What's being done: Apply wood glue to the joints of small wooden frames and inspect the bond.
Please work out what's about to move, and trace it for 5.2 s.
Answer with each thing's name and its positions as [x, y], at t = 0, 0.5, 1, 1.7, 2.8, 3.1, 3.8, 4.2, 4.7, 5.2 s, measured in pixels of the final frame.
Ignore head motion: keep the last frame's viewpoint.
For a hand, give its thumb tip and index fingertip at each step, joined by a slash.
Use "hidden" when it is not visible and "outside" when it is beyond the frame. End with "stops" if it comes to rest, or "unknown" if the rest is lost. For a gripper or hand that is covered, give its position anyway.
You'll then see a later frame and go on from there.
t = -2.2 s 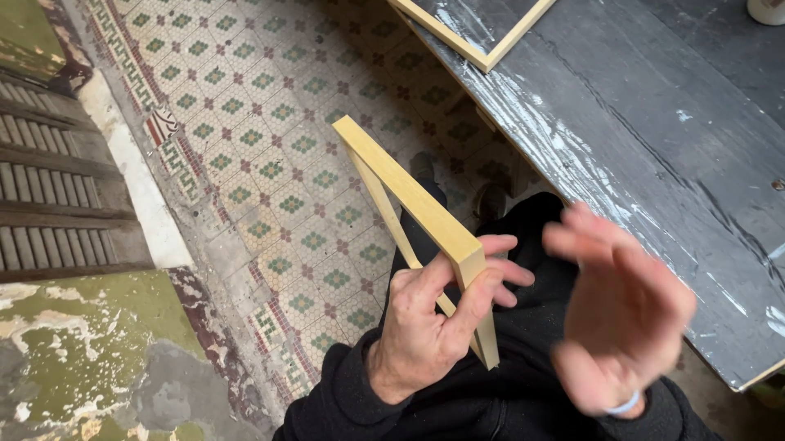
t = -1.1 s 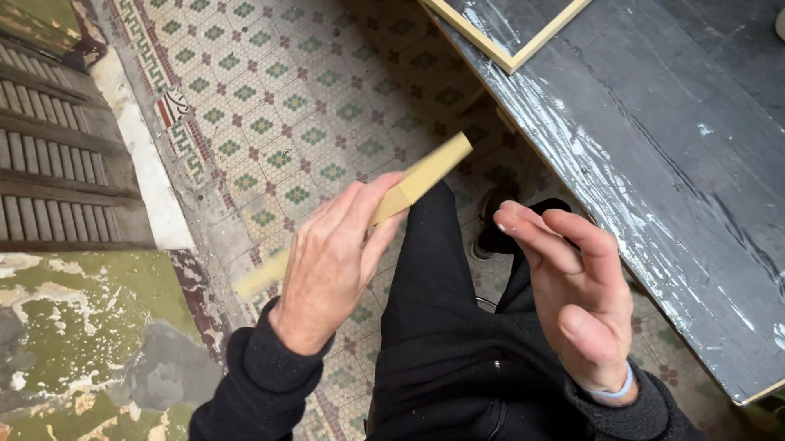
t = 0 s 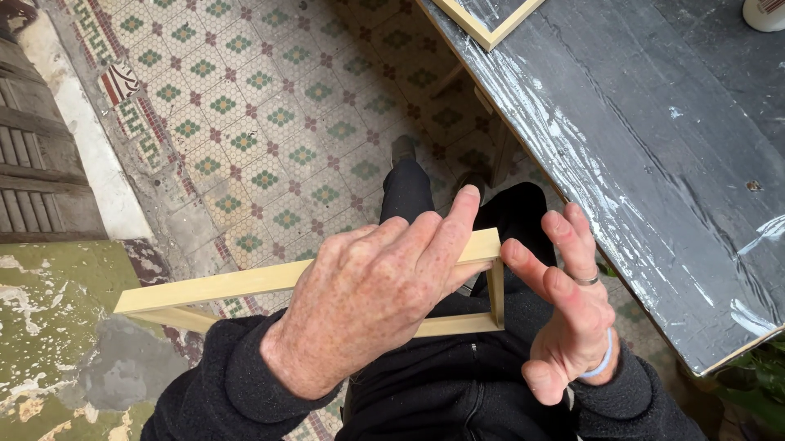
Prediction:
light wooden rectangular frame: [325, 292] [336, 294] [339, 292] [356, 239] [327, 195] [352, 176] [365, 224] [396, 245] [400, 245] [441, 256]
left hand: [474, 267]/[464, 183] [475, 283]/[471, 196] [477, 295]/[482, 209] [369, 207]/[374, 189] [350, 200]/[359, 163] [414, 210]/[429, 184] [480, 269]/[477, 236] [489, 288]/[494, 249] [491, 288]/[499, 253] [483, 300]/[497, 271]
right hand: [538, 380]/[558, 264] [595, 372]/[594, 240] [523, 322]/[635, 219] [562, 283]/[597, 219] [525, 280]/[524, 246] [534, 294]/[538, 250] [530, 354]/[587, 255] [548, 354]/[586, 240] [551, 344]/[602, 222] [501, 266]/[569, 138]

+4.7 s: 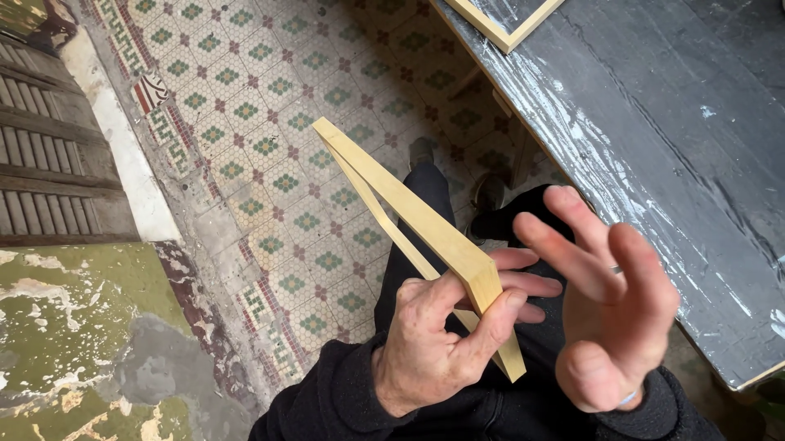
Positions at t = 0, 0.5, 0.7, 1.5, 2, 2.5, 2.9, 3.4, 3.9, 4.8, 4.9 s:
light wooden rectangular frame: [423, 249] [465, 260] [458, 259] [399, 216] [342, 204] [340, 209] [367, 210] [435, 67] outside outside outside
left hand: [515, 294]/[524, 258] [507, 306]/[521, 276] [514, 310]/[523, 297] [514, 293]/[514, 277] [516, 282]/[523, 262] [520, 274]/[522, 256] [523, 272]/[524, 255] [539, 201]/[539, 193] [590, 17]/[580, 17] [573, 28]/outside [581, 21]/outside
right hand: [578, 352]/[633, 229] [526, 271]/[600, 143] [510, 245]/[578, 109] [526, 336]/[616, 319] [578, 355]/[700, 318] [580, 421]/[634, 363] [609, 372]/[694, 316] [772, 377]/outside outside [777, 414]/[709, 358] [777, 433]/[709, 371]

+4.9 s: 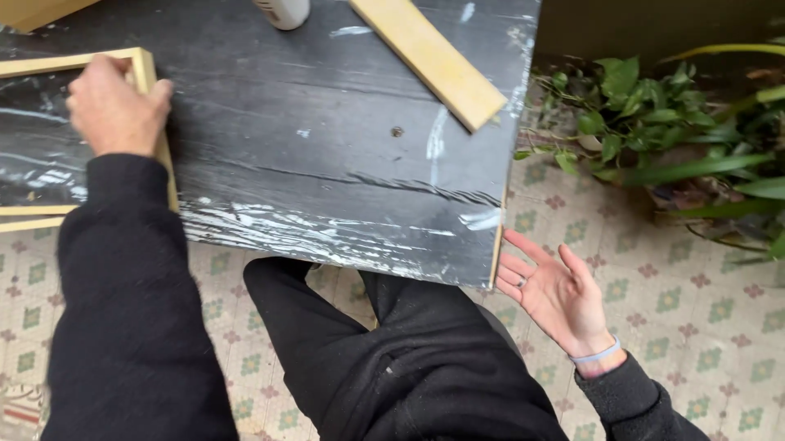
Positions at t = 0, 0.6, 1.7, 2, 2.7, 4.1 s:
light wooden rectangular frame: [71, 141] [49, 148] stops
left hand: [162, 87]/[120, 73] outside/[279, 315] outside/[98, 395] outside/[131, 383] outside/[140, 367] outside
right hand: [562, 242]/[501, 232] outside/[330, 394] outside outside outside [295, 435]/[254, 371]

